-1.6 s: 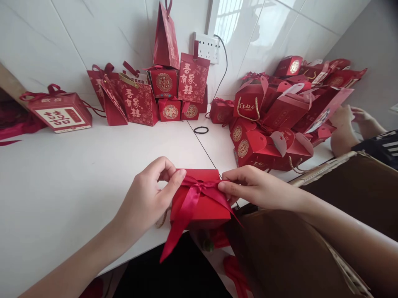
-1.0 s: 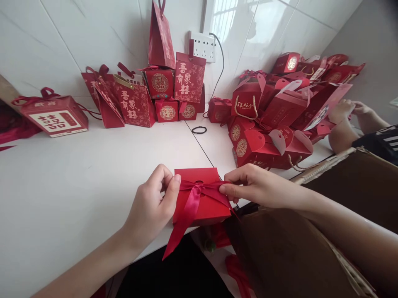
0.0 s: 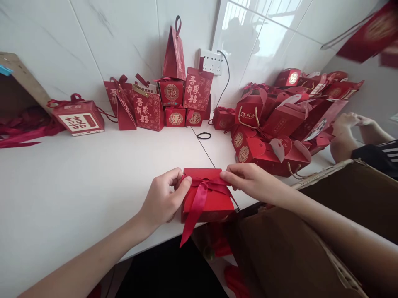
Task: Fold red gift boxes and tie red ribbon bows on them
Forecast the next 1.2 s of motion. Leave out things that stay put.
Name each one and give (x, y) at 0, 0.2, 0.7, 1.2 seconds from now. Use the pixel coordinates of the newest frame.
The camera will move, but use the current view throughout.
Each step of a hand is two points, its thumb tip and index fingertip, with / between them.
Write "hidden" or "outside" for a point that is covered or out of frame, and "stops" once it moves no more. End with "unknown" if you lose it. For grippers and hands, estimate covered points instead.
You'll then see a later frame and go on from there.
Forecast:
red gift box with ribbon bow and tan rope handles: (206, 195) (208, 193) (208, 182) (213, 173)
left hand: (190, 179)/(179, 193) (190, 179)/(179, 194) (202, 215)/(203, 225) (160, 162)/(160, 173)
right hand: (221, 173)/(235, 186) (223, 182)/(231, 184) (216, 207)/(210, 159) (233, 175)/(225, 150)

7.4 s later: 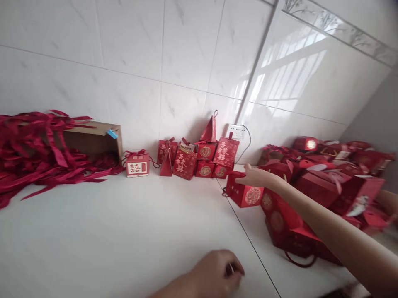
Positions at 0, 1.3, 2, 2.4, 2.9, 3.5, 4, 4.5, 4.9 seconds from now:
red gift box with ribbon bow and dark cord handles: hidden (238, 232) (240, 224) (241, 228) (240, 228) (240, 234) (238, 234) (240, 233) (240, 230)
left hand: (235, 269)/(240, 272) (231, 240)/(222, 211) (227, 227)/(219, 241) (232, 232)/(221, 245) (239, 265)/(227, 284) (229, 228)/(216, 237) (224, 226)/(216, 239) (223, 227)/(215, 240) (223, 223)/(216, 234)

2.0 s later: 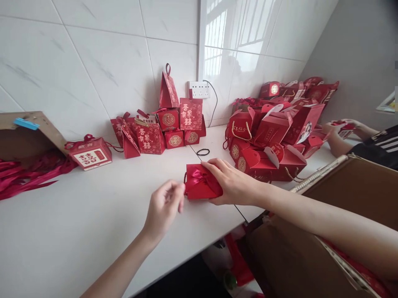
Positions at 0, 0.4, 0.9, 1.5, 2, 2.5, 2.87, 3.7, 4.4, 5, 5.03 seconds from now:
red gift box with ribbon bow and dark cord handles: (203, 181) (203, 184) (203, 185) (201, 190) (199, 190) (201, 189) (199, 187) (207, 193) (203, 190) stops
left hand: (186, 188)/(181, 202) (192, 191)/(184, 205) (203, 214)/(195, 231) (191, 188)/(180, 200) (186, 189)/(179, 202) (185, 189)/(179, 203) (185, 186)/(180, 197) (201, 191)/(202, 193) (199, 190)/(193, 182) (189, 185)/(182, 200) (189, 185)/(182, 200)
right hand: (209, 201)/(199, 166) (210, 201)/(199, 167) (210, 201)/(200, 167) (206, 206)/(201, 173) (206, 182)/(221, 189) (213, 182)/(224, 183) (204, 194)/(209, 178) (199, 238)/(212, 241) (215, 188)/(227, 190) (222, 190)/(231, 189) (222, 190)/(231, 189)

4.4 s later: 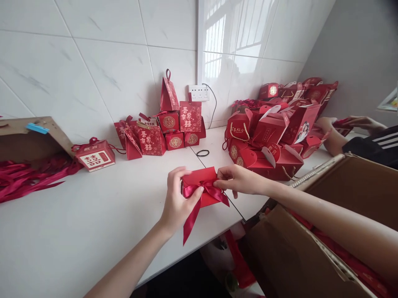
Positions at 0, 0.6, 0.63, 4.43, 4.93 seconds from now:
left hand: (198, 187)/(192, 179) (188, 182)/(181, 196) (187, 182)/(181, 196) (296, 262)/(324, 253) (112, 171)/(91, 169)

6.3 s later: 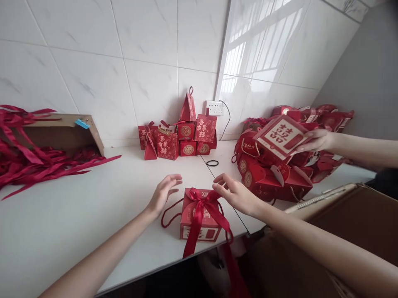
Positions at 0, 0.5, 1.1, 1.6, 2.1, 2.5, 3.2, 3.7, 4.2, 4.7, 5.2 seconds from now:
red gift box with cream double-happiness label and bow: (281, 138) (281, 138) (227, 164) (218, 164) (229, 177) (230, 176) (230, 176) (230, 176) (230, 176) (229, 176) (218, 189)
large red gift box with rounded flaps and gold emblem: (275, 181) (275, 181) (275, 181) (275, 181) (275, 181) (281, 180) (301, 181) (298, 179) stops
left hand: (178, 181)/(183, 179) (191, 197)/(193, 188) (190, 195)/(195, 189) (190, 197)/(195, 192) (189, 196)/(194, 189) (190, 194)/(193, 190) (189, 194)/(193, 190) (189, 194)/(193, 189) (190, 195)/(195, 191) (190, 195)/(196, 192) (191, 199)/(195, 191)
right hand: (214, 183)/(216, 186) (232, 176)/(234, 177) (233, 165)/(237, 147) (261, 167)/(260, 162) (242, 178)/(241, 164) (268, 188)/(258, 170) (278, 187)/(273, 174) (250, 168)/(241, 163) (267, 168)/(257, 166) (228, 180)/(232, 158) (216, 176)/(223, 178)

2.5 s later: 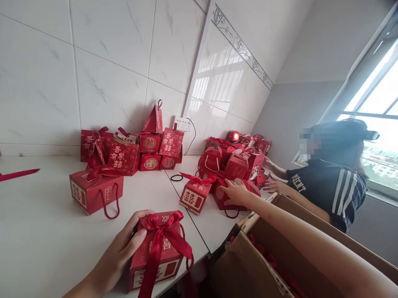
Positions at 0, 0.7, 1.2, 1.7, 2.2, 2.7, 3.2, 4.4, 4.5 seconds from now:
red gift box with cream double-happiness label and bow: (157, 251) (156, 252) (157, 252) (157, 251) (158, 248) (161, 250) (162, 247) (157, 260) (157, 262)
red gift box with cream double-happiness label and bow: (195, 195) (195, 195) (195, 195) (195, 195) (193, 195) (182, 212) (185, 203) stops
large red gift box with rounded flaps and gold emblem: (235, 195) (249, 196) stops
left hand: (147, 223)/(152, 216) (147, 223)/(152, 216) (147, 223)/(152, 215) (147, 224)/(155, 217) (148, 224)/(156, 217) (148, 229)/(154, 217) (154, 221)/(151, 219) (146, 240)/(144, 248) (149, 238)/(149, 242)
right hand: (226, 204)/(218, 187) (233, 202)/(230, 190) (212, 185)/(204, 180) (225, 184)/(217, 182) (192, 198)/(196, 175) (180, 197)/(187, 198) (166, 219)/(178, 220) (167, 231)/(183, 229) (167, 232)/(182, 229)

